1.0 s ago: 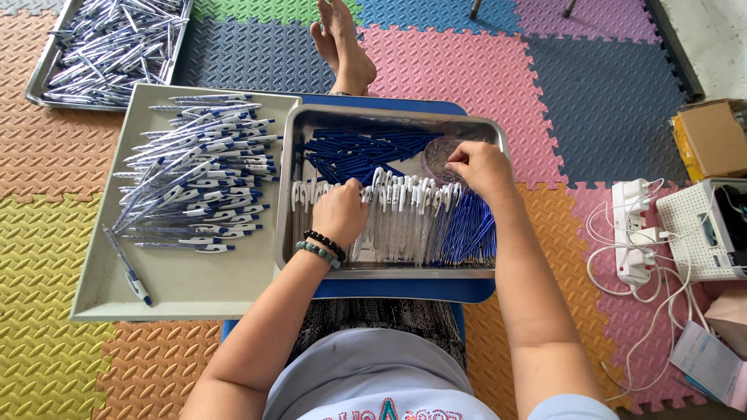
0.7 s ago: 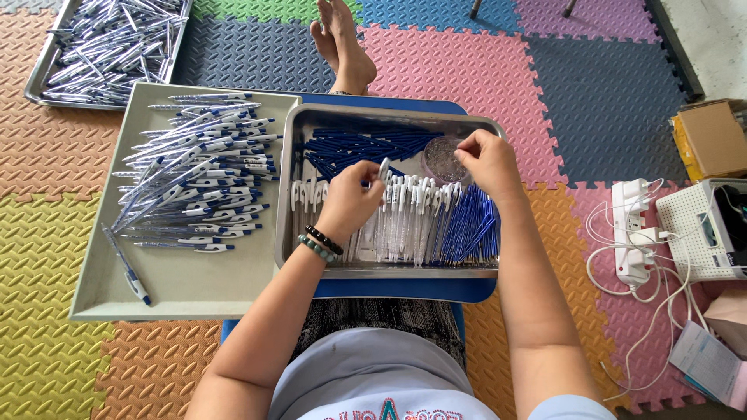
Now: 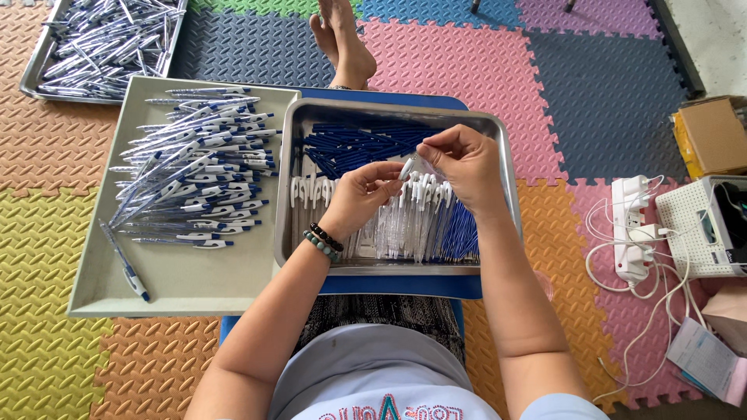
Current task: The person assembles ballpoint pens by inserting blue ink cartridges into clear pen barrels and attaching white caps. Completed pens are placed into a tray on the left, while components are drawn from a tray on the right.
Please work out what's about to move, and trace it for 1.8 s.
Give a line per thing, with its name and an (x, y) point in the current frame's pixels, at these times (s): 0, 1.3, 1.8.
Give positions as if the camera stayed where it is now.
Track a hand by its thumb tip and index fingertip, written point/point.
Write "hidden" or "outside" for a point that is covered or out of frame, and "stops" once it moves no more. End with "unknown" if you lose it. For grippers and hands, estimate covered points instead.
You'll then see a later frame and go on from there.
right hand: (418, 147)/(429, 140) (465, 200)/(467, 197) (469, 132)/(499, 103)

